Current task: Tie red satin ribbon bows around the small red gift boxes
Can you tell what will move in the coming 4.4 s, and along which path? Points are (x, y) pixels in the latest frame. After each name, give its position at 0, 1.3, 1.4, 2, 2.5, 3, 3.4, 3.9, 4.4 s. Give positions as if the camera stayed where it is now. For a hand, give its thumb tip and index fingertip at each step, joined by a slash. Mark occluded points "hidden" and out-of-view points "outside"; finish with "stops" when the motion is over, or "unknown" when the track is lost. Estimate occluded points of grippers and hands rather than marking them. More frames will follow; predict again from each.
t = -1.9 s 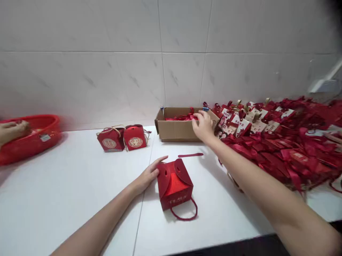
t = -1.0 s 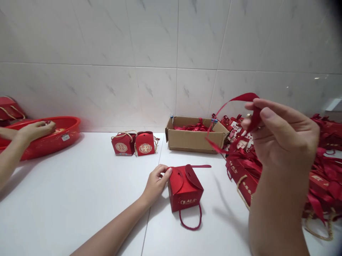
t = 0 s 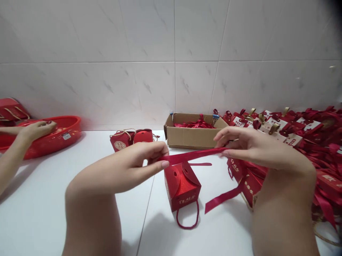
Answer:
red gift box with red cord handle: (182, 186) (185, 188) (185, 187) (185, 186) (190, 183) (185, 183) (185, 186) (184, 185) (183, 185)
red satin ribbon: (206, 152) (217, 182) (217, 181) (213, 180) (209, 174) (214, 158) (202, 177) (198, 178) (197, 178)
left hand: (171, 166)/(163, 169) (186, 177)/(187, 170) (186, 177)/(187, 170) (193, 168)/(189, 172) (195, 142)/(192, 147) (182, 179)/(165, 182) (176, 174)/(163, 182) (175, 168)/(162, 179) (171, 165)/(172, 165)
right hand: (224, 158)/(213, 143) (198, 167)/(205, 169) (199, 166)/(205, 168) (201, 171)/(205, 174) (197, 141)/(187, 149) (250, 120)/(241, 124) (188, 163)/(188, 163) (178, 167)/(186, 169) (180, 169)/(187, 168)

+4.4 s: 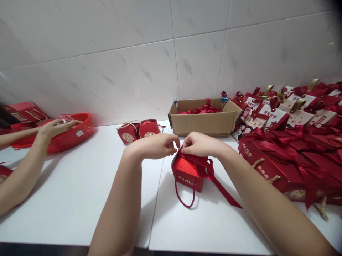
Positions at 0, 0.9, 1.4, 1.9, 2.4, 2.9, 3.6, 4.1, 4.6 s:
red gift box with red cord handle: (189, 171) (188, 172) (188, 168) (188, 169) (188, 168) (189, 168) (187, 170) (189, 169) (196, 172)
red satin ribbon: (204, 164) (202, 162) (187, 151) (185, 153) (187, 154) (183, 153) (182, 155) (186, 152) (198, 155)
left hand: (176, 151)/(177, 152) (176, 147)/(174, 150) (141, 107)/(139, 110) (137, 109)/(138, 110) (141, 107)/(140, 110) (151, 123)/(151, 114) (153, 109)/(149, 87) (166, 87)/(164, 87) (172, 80)/(164, 73)
right hand: (185, 155)/(193, 154) (181, 151)/(185, 153) (213, 167)/(202, 144) (216, 145)/(216, 147) (212, 158)/(215, 159) (207, 133)/(206, 129) (217, 118)/(212, 115) (217, 90)/(211, 95) (226, 80)/(216, 88)

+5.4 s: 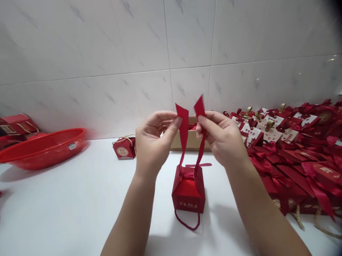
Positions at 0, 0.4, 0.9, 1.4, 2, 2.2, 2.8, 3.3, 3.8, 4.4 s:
red gift box with red cord handle: (189, 190) (188, 189) (188, 189) (188, 189) (188, 189) (188, 189) (189, 199) (190, 195) (183, 198) (183, 201)
red satin ribbon: (189, 173) (189, 173) (188, 171) (184, 145) (186, 136) (188, 131) (189, 162) (188, 181) (182, 184) (184, 187)
left hand: (185, 119)/(178, 118) (188, 124)/(180, 109) (187, 133)/(185, 141) (184, 135)/(189, 143) (185, 134)/(184, 134) (179, 129)/(179, 127) (145, 157)/(143, 152) (125, 178)/(127, 172) (124, 174)/(125, 168) (179, 185)/(178, 181)
right hand: (199, 117)/(194, 118) (191, 123)/(186, 129) (196, 120)/(191, 126) (194, 146)/(204, 156) (186, 133)/(187, 142) (190, 128)/(186, 133) (238, 158)/(240, 165) (275, 183)/(280, 189) (272, 193)/(277, 202) (195, 191)/(200, 195)

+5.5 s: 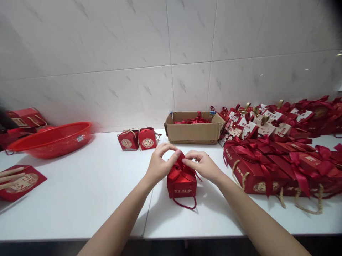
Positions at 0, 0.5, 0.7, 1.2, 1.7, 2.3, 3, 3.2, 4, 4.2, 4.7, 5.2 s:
left hand: (178, 151)/(178, 154) (171, 162)/(163, 170) (170, 163)/(162, 169) (173, 147)/(176, 146) (177, 167)/(173, 166) (176, 167)/(174, 167) (176, 161)/(178, 160) (177, 161)/(176, 162) (176, 163)/(180, 163) (176, 164)/(180, 163) (175, 162)/(179, 163) (174, 163)/(179, 166)
right hand: (183, 160)/(181, 165) (180, 159)/(180, 161) (178, 163)/(174, 165) (177, 164)/(175, 170) (180, 163)/(183, 160) (181, 166)/(176, 166) (182, 161)/(181, 168) (182, 160)/(182, 167) (182, 163)/(179, 165) (183, 168)/(179, 165) (188, 166)/(182, 162) (191, 163)/(188, 165)

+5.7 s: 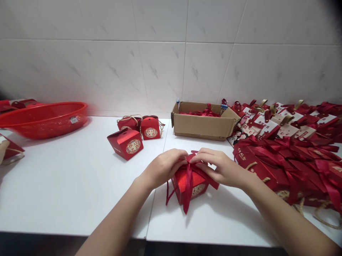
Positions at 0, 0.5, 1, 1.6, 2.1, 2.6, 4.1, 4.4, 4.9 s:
left hand: (182, 161)/(187, 161) (182, 163)/(188, 164) (187, 165)/(188, 168) (187, 159)/(186, 163) (187, 167)/(187, 165) (189, 164)/(187, 165) (183, 163)/(190, 163) stops
right hand: (200, 166)/(190, 166) (203, 166)/(192, 161) (198, 164)/(194, 161) (203, 168)/(191, 168) (206, 169)/(196, 165) (208, 165)/(201, 158) (206, 161)/(197, 155) (204, 164)/(196, 161) (205, 164)/(201, 163)

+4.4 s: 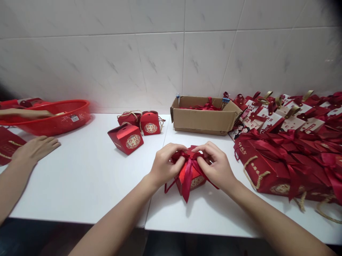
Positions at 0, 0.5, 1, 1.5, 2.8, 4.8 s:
red gift box with red cord handle: (191, 172) (191, 173) (191, 173) (192, 174) (190, 173) (185, 167)
red satin ribbon: (190, 157) (191, 159) (190, 159) (188, 161) (184, 163) (186, 169)
left hand: (181, 155)/(187, 153) (180, 156)/(186, 154) (178, 154)/(182, 152) (174, 154)/(175, 158) (173, 154)/(173, 157) (160, 145)/(161, 146)
right hand: (201, 157)/(192, 154) (202, 157)/(198, 157) (204, 157)/(191, 156) (203, 161)/(189, 159) (199, 167)/(185, 168) (210, 151)/(195, 145)

